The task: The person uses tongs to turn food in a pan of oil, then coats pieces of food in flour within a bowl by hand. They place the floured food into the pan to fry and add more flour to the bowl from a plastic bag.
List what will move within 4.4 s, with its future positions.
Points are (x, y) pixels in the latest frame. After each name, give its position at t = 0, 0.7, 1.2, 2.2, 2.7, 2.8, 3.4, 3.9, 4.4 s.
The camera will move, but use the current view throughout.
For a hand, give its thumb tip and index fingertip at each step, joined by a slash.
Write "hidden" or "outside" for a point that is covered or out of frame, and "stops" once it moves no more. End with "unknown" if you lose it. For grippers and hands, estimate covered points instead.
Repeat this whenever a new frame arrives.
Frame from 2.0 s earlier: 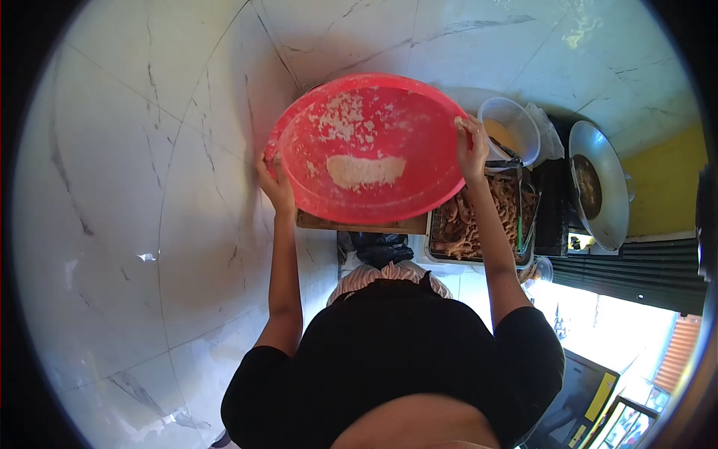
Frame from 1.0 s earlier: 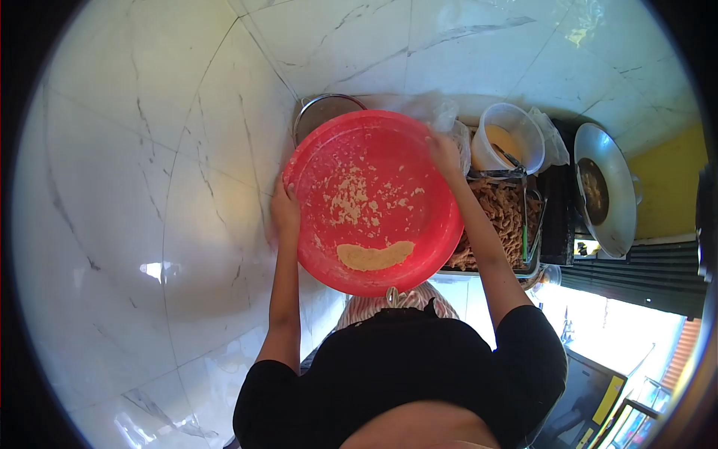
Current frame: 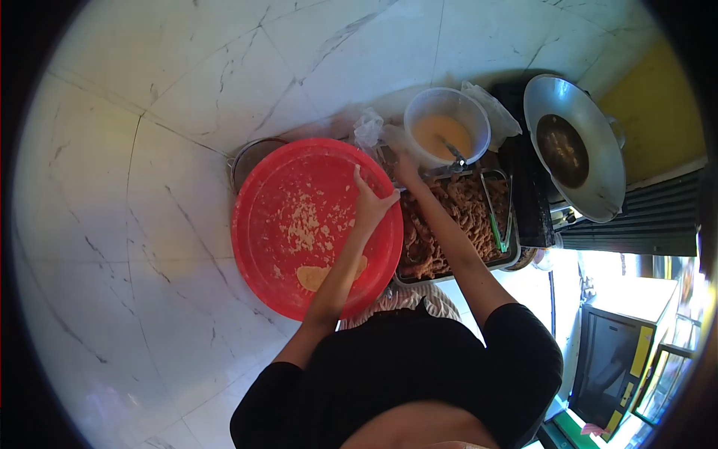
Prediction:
bunch of raw meat strips: hidden hidden hidden (373, 161) (327, 259) (329, 269) stops
left hand: (398, 191)/(357, 166) (379, 207)/(350, 186) (340, 229)/(338, 217) (309, 263)/(309, 252) (317, 274)/(316, 265) (314, 276)/(310, 267) (354, 204)/(351, 195) (390, 183)/(378, 159) (335, 217)/(331, 204)
right hand: (395, 163)/(393, 149) (374, 157)/(375, 156) (392, 159)/(388, 155) (380, 167)/(378, 157) (326, 240)/(316, 234) (331, 234)/(323, 227) (407, 176)/(406, 170) (379, 173)/(384, 167) (396, 160)/(398, 151)

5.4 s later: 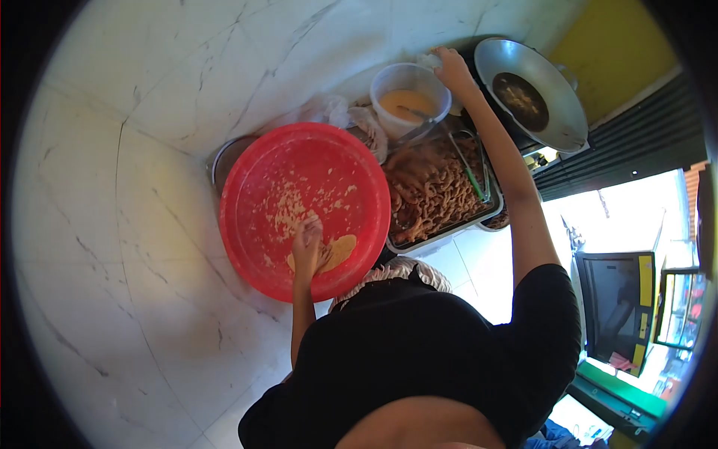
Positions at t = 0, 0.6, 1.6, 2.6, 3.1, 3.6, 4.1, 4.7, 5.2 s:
clear plastic bag of flour: (435, 67) (441, 69) (289, 208) (260, 228) (254, 234) (252, 218) (254, 208) (262, 212) (264, 217)
left hand: (319, 228)/(315, 219) (402, 191)/(375, 161) (250, 217)/(264, 208) (229, 262)/(213, 244) (221, 269)/(203, 250) (221, 254)/(205, 238) (221, 246)/(205, 231) (233, 248)/(217, 232) (234, 254)/(220, 239)
right hand: (436, 60)/(435, 54) (449, 55)/(447, 55) (326, 197)/(312, 207) (318, 211)/(313, 201) (312, 217)/(306, 212) (309, 199)/(303, 196) (311, 190)/(306, 187) (321, 199)/(311, 197) (321, 200)/(316, 200)

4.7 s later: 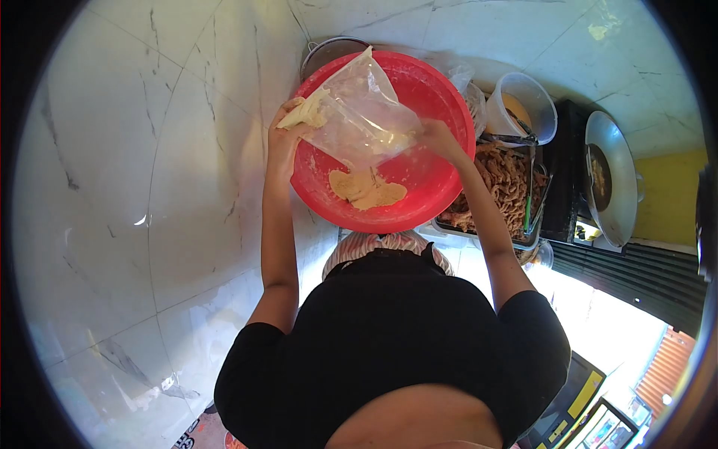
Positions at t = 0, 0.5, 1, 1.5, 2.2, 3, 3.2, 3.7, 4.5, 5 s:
clear plastic bag of flour: (353, 112) (349, 118) (347, 121) (398, 128) (587, 86) (576, 101) (566, 112) stops
bunch of raw meat strips: (368, 189) hidden hidden hidden hidden hidden hidden hidden (347, 155) (361, 156)
left hand: (311, 125)/(303, 101) (304, 132)/(298, 110) (295, 138)/(291, 123) (342, 153)/(346, 148) (437, 153)/(429, 144) (474, 170)/(458, 134) (483, 155)/(463, 126) (347, 146)/(346, 138) (323, 158)/(322, 156) (323, 157)/(323, 157)
right hand: (415, 138)/(406, 130) (411, 139)/(406, 135) (415, 130)/(413, 115) (438, 122)/(432, 117) (613, 71)/(605, 57) (580, 92)/(578, 81) (564, 77)/(570, 65) (406, 149)/(398, 142) (362, 161)/(352, 158) (378, 205)/(378, 191)

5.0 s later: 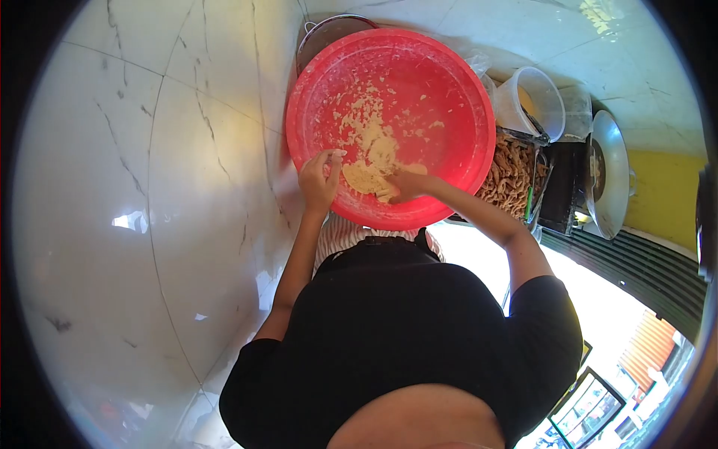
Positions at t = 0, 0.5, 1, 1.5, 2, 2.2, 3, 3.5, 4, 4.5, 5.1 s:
bunch of raw meat strips: (383, 154) (373, 147) (376, 142) (380, 147) (389, 156) (380, 151) (345, 130) (340, 131) (343, 133) hidden hidden
right hand: (390, 200)/(388, 183) (372, 161)/(372, 144) (376, 201)/(377, 184) (399, 159)/(389, 146) (409, 178)/(401, 169) (408, 158)/(410, 150) (364, 187)/(368, 180) (351, 161)/(345, 150) (378, 201)/(375, 186) (411, 150)/(407, 143) (428, 176)/(424, 171)

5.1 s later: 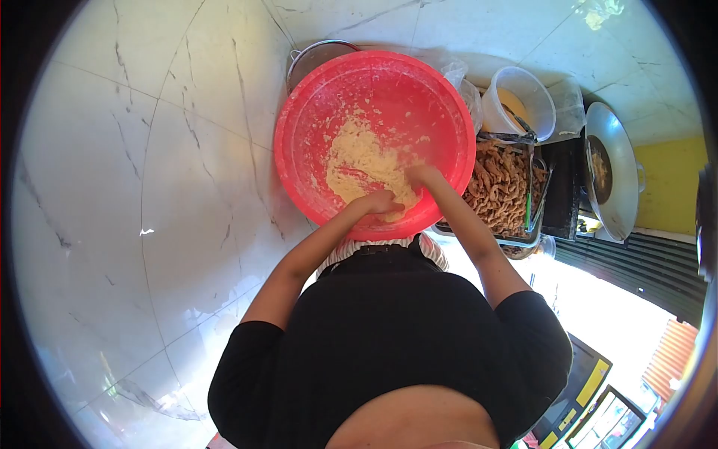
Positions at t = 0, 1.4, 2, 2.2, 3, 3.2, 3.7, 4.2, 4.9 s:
left hand: (401, 208)/(390, 203) (320, 173)/(317, 172) (318, 172)/(315, 171) (325, 171)/(322, 171) (338, 188)/(336, 199) (338, 189)/(337, 199) (339, 191)/(341, 204) (349, 189)/(348, 200) (357, 143)/(351, 132)
right hand: (417, 190)/(414, 186) (379, 177)/(383, 177) (372, 181)/(369, 179) (367, 163)/(365, 161) (389, 151)/(385, 148) (383, 163)/(378, 158) (353, 157)/(352, 154) (354, 150)/(352, 144) (417, 137)/(421, 132)

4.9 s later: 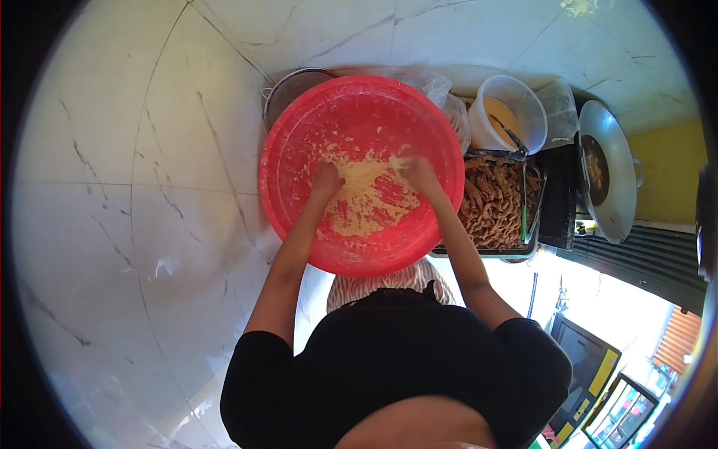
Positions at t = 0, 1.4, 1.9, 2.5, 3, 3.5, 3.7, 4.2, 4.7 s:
bunch of raw meat strips: (365, 169) (355, 177) (348, 173) (343, 195) hidden hidden hidden hidden hidden
left hand: (340, 181)/(332, 170) (343, 166)/(340, 172) (347, 195)/(338, 189) (332, 190)/(325, 191) (347, 196)/(344, 192) (465, 222)/(466, 211) (519, 245)/(518, 236) (576, 253)/(570, 244) (570, 249)/(565, 241)
right hand: (400, 171)/(403, 163) (369, 162)/(371, 168) (360, 181)/(361, 164) (365, 202)/(362, 197) (389, 207)/(389, 188) (529, 268)/(533, 258) (565, 274)/(566, 269) (576, 229)/(576, 229) (580, 235)/(585, 231)

